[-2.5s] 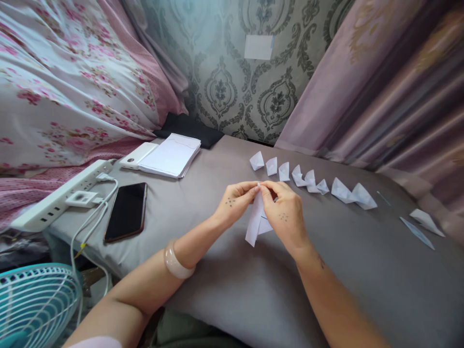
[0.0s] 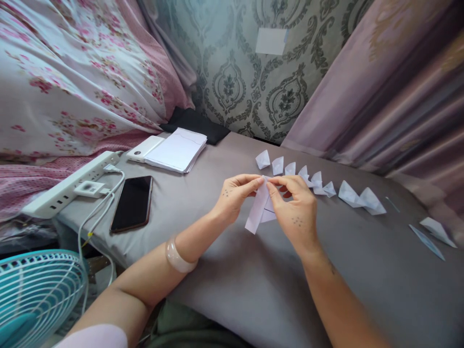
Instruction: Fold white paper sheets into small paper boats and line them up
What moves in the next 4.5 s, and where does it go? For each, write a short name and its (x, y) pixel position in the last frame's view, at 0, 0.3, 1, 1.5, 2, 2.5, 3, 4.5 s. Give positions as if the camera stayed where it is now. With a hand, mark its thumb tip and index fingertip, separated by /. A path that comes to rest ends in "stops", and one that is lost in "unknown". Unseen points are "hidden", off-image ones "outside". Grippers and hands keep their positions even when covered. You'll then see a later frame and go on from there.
folded white paper sheet: (261, 206) (262, 201) (266, 195) (266, 196) (267, 197) (270, 195) (262, 211) (249, 213)
left hand: (265, 179)/(265, 180) (268, 182)/(269, 180) (267, 184)/(275, 177) (267, 187)/(276, 181) (268, 188)/(276, 184) (272, 189)/(277, 183) (266, 178)/(265, 182) (261, 177)/(261, 180)
right hand: (272, 184)/(269, 182) (270, 185)/(269, 183) (276, 187)/(270, 179) (278, 183)/(271, 183) (278, 183)/(271, 186) (275, 181)/(276, 184) (264, 186)/(269, 178) (263, 198)/(255, 176)

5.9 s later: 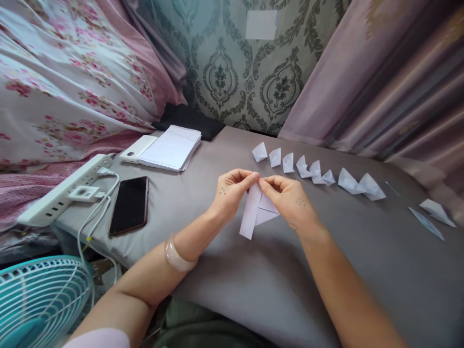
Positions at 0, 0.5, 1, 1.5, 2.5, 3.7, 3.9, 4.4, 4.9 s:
folded white paper sheet: (257, 207) (260, 210) (272, 205) (281, 215) (283, 172) (258, 189) (257, 189) (258, 193) (259, 197)
left hand: (262, 174)/(257, 179) (261, 177)/(258, 183) (259, 183)/(266, 174) (263, 191)/(270, 190) (273, 196)/(271, 194) (258, 172)/(260, 166) (258, 172)/(260, 165) (260, 173)/(262, 165) (263, 175)/(266, 167)
right hand: (258, 181)/(256, 186) (256, 184)/(257, 187) (262, 182)/(263, 187) (267, 186)/(267, 195) (278, 179)/(275, 175) (264, 179)/(258, 167) (264, 179)/(256, 163) (264, 177)/(259, 165) (266, 175)/(259, 169)

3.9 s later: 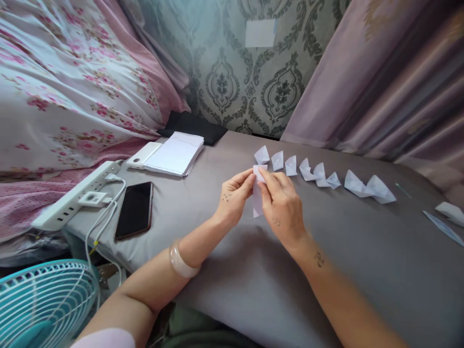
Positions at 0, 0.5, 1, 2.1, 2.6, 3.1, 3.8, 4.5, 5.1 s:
folded white paper sheet: (257, 193) (258, 197) (259, 202) (265, 205) (253, 206) (257, 207) (251, 209) (252, 207) (254, 204)
left hand: (258, 177)/(259, 169) (260, 178)/(262, 169) (263, 180)/(265, 172) (261, 180)/(266, 178) (254, 175)/(255, 176) (258, 175)/(257, 179) (256, 175)/(254, 180) (260, 179)/(260, 175) (260, 178)/(258, 176)
right hand: (264, 183)/(256, 168) (263, 182)/(259, 169) (266, 179)/(259, 173) (267, 181)/(261, 184) (257, 182)/(264, 177) (262, 180)/(259, 174) (261, 184)/(251, 176) (268, 196)/(258, 173) (267, 179)/(260, 182)

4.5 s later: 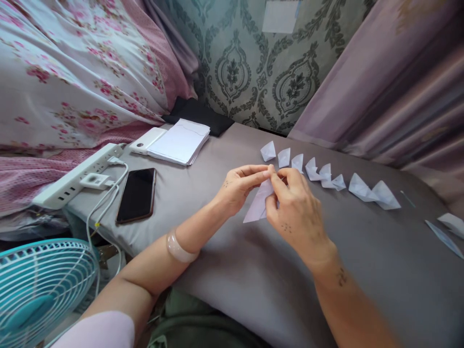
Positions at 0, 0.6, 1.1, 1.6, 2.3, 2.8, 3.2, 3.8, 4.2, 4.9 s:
folded white paper sheet: (260, 202) (262, 199) (265, 203) (268, 209) (265, 210) (275, 199) (275, 198) (263, 186) (259, 198) (262, 201)
left hand: (271, 174)/(271, 170) (270, 173)/(268, 171) (272, 174)/(269, 175) (272, 177)/(267, 181) (268, 178)/(261, 183) (276, 187)/(274, 190) (276, 200)/(273, 196) (258, 189)/(259, 188) (245, 195)/(253, 186) (248, 197)/(253, 199)
right hand: (277, 192)/(268, 168) (278, 174)/(269, 177) (271, 179)/(266, 179) (264, 181)/(264, 187) (262, 183)/(261, 189) (279, 176)/(278, 182) (279, 177)/(275, 180) (265, 188)/(269, 180) (269, 201)/(267, 187) (276, 203)/(265, 195)

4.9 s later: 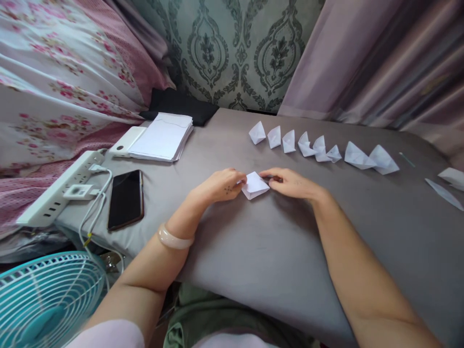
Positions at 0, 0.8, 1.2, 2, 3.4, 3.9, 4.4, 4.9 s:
folded white paper sheet: (254, 186) (252, 187) (273, 179) (269, 178) stops
left hand: (239, 184)/(246, 185) (247, 188)/(241, 182) (263, 183)/(262, 179) (256, 175)/(255, 176) (261, 175)/(263, 180) (261, 175)/(258, 176) (256, 165)/(257, 175) (255, 173)/(256, 176)
right hand: (269, 186)/(257, 179) (266, 186)/(266, 185) (287, 177)/(281, 178) (266, 188)/(263, 189) (261, 194)/(259, 199) (263, 191)/(261, 196) stops

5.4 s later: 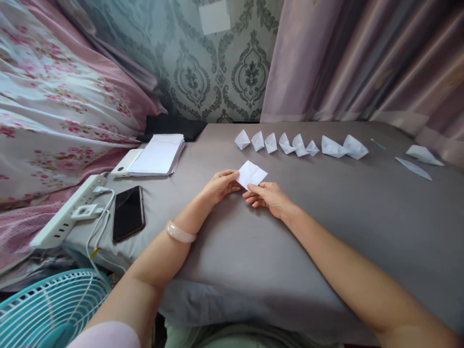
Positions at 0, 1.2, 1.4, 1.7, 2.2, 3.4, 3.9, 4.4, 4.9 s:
folded white paper sheet: (252, 175) (245, 184) (245, 184) (244, 185) (245, 184) (248, 183) (235, 180) (235, 184) (239, 176)
left hand: (243, 172)/(242, 174) (233, 191)/(241, 185) (239, 191)/(240, 185) (237, 184)/(237, 187) (234, 181)/(231, 184) (241, 182)/(238, 176) (231, 169)/(234, 172) (233, 171)/(234, 174) (236, 173)/(234, 172)
right hand: (248, 185)/(247, 190) (258, 191)/(250, 185) (258, 192)/(250, 184) (255, 189)/(251, 186) (255, 180)/(258, 185) (252, 176)/(256, 178) (243, 179)/(241, 179) (244, 180)/(240, 187) (245, 175)/(243, 179)

